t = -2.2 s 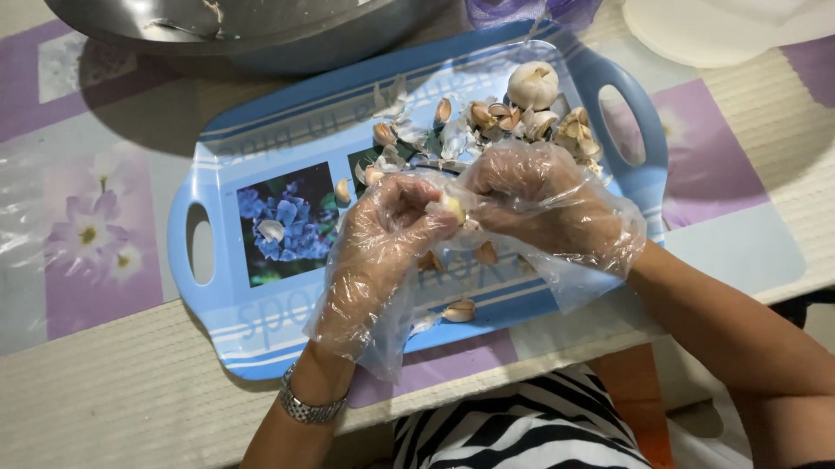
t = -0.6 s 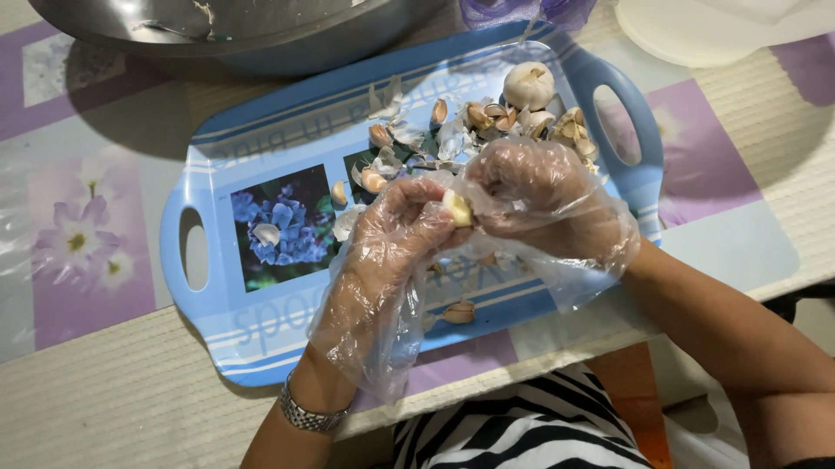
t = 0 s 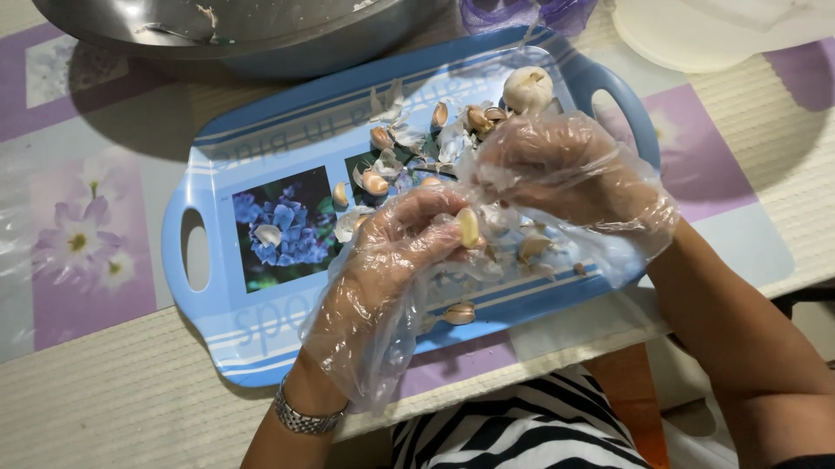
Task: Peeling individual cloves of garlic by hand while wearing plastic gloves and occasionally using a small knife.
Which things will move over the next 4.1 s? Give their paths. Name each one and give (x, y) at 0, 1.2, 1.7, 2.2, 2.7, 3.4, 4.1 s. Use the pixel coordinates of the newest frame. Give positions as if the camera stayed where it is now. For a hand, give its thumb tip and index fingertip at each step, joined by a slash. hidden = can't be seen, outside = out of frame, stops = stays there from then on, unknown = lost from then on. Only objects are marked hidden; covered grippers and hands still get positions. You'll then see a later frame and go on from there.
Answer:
pale yellow garlic clove: (467, 227) (451, 214) (456, 204) (454, 205) (451, 208) (465, 229) (459, 221)
left hand: (461, 229)/(465, 210) (450, 216)/(437, 203) (468, 217)/(451, 185) (460, 211)/(452, 202) (460, 217)/(451, 198) (477, 234)/(471, 207) (467, 227)/(454, 211)
right hand: (490, 196)/(475, 175) (499, 193)/(483, 212) (467, 208)/(458, 187) (531, 169)/(460, 204) (556, 167)/(476, 195) (479, 208)/(469, 190) (494, 194)/(471, 218)

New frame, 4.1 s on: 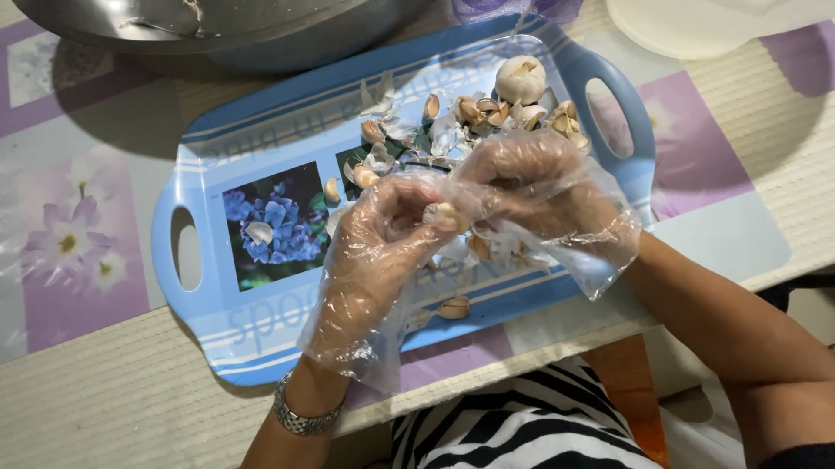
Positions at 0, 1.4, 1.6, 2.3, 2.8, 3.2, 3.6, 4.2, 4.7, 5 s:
pale yellow garlic clove: (449, 216) (448, 194) (452, 196) (465, 218) (454, 218) (454, 203) (464, 204) (466, 204) (450, 200) (451, 204)
left hand: (458, 222)/(445, 206) (439, 198)/(430, 174) (444, 201)/(438, 180) (469, 234)/(454, 209) (450, 223)/(446, 212) (455, 219)/(452, 179) (462, 209)/(453, 175) (466, 226)/(457, 183) (443, 211)/(445, 180) (442, 211)/(449, 191)
right hand: (482, 188)/(460, 212) (467, 184)/(452, 176) (454, 201)/(441, 183) (468, 244)/(458, 220) (481, 239)/(462, 218) (508, 218)/(482, 204) (483, 200)/(471, 198) (478, 198)/(470, 194) (488, 193)/(477, 193) (542, 152)/(477, 192)

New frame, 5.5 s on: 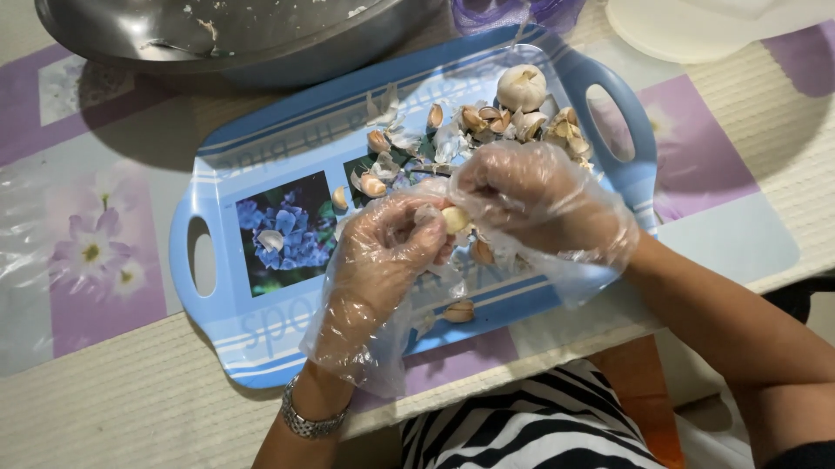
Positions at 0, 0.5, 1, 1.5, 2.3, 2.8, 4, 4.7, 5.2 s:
pale yellow garlic clove: (454, 219) (460, 213) (455, 220) (460, 219) (450, 213) (448, 207) (444, 229) (475, 242) (447, 206)
left hand: (445, 224)/(453, 206) (450, 220)/(461, 202) (456, 224)/(463, 214) (451, 219)/(462, 207) (451, 223)/(456, 198) (454, 219)/(449, 197) (444, 229)/(457, 210) (468, 244)/(473, 207) (450, 223)/(439, 194)
right hand: (477, 184)/(466, 190) (478, 212)/(471, 216) (470, 221)/(466, 218) (470, 212)/(474, 220) (482, 202)/(472, 203) (468, 207)/(462, 212) (505, 205)/(467, 165) (496, 193)/(479, 178) (473, 212)/(457, 200)

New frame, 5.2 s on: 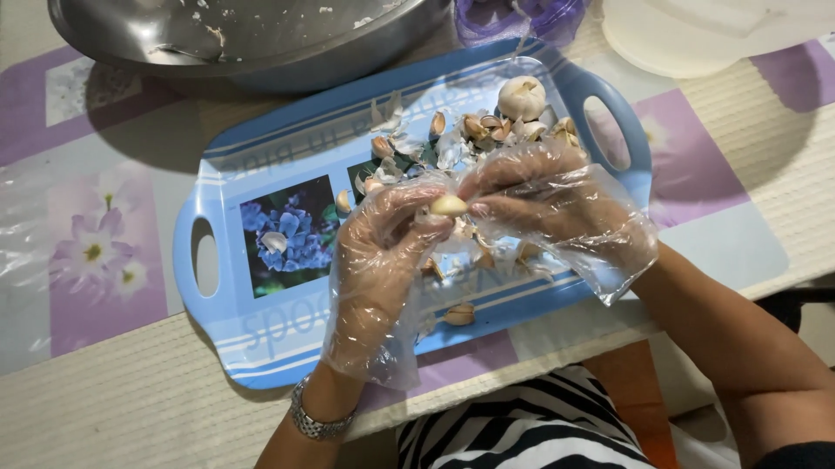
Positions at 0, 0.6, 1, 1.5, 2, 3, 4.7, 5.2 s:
left hand: (451, 223)/(441, 194) (465, 226)/(448, 203) (466, 225)/(450, 207) (465, 225)/(448, 204) (466, 225)/(444, 207) (429, 207)/(430, 177) (445, 220)/(445, 199) (440, 215)/(444, 195)
right hand: (474, 212)/(459, 200) (456, 221)/(459, 215) (470, 209)/(458, 204) (456, 217)/(463, 215) (476, 208)/(455, 194) (479, 192)/(465, 181) (477, 216)/(464, 214) (475, 198)/(459, 206)

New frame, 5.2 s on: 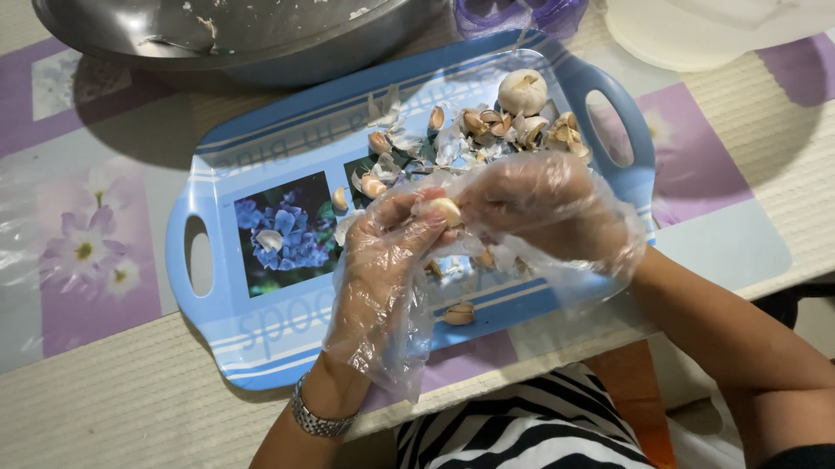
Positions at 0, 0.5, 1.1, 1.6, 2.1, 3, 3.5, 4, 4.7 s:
pale yellow garlic clove: (445, 211) (441, 209) (446, 212) (456, 224) (460, 228) (453, 214) (453, 215) (454, 208) (458, 211)
left hand: (443, 218)/(446, 197) (436, 220)/(431, 198) (444, 223)/(438, 209) (452, 234)/(449, 210) (449, 229)/(466, 205) (445, 222)/(437, 202) (445, 222)/(453, 196) stops
right hand: (479, 201)/(462, 209) (519, 200)/(457, 221) (500, 216)/(488, 205) (486, 215)/(481, 214) (539, 166)/(503, 193) (486, 230)/(487, 215) (491, 190)/(478, 195) (475, 216)/(467, 205) (470, 210)/(461, 194)

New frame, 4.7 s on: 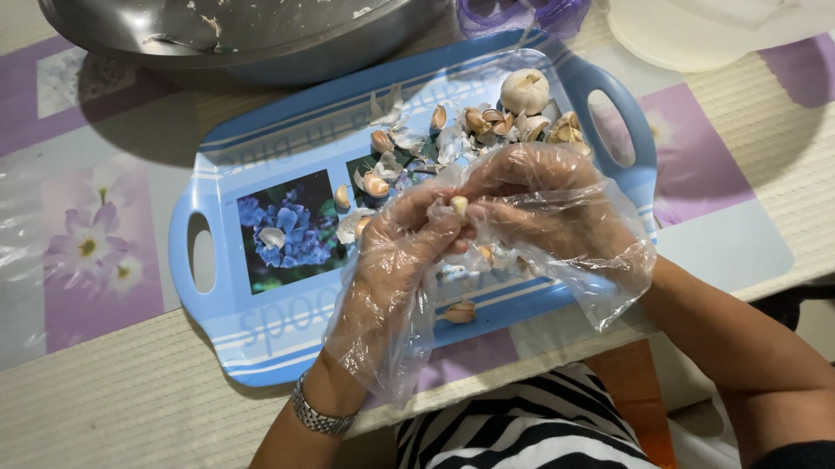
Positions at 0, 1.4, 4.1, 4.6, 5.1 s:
left hand: (452, 216)/(454, 196) (468, 231)/(451, 201) (441, 210)/(446, 196) (442, 216)/(444, 188) (441, 214)/(432, 189)
right hand: (471, 205)/(462, 189) (487, 224)/(473, 206) (469, 216)/(465, 208) (474, 214)/(463, 199) (531, 196)/(469, 223)

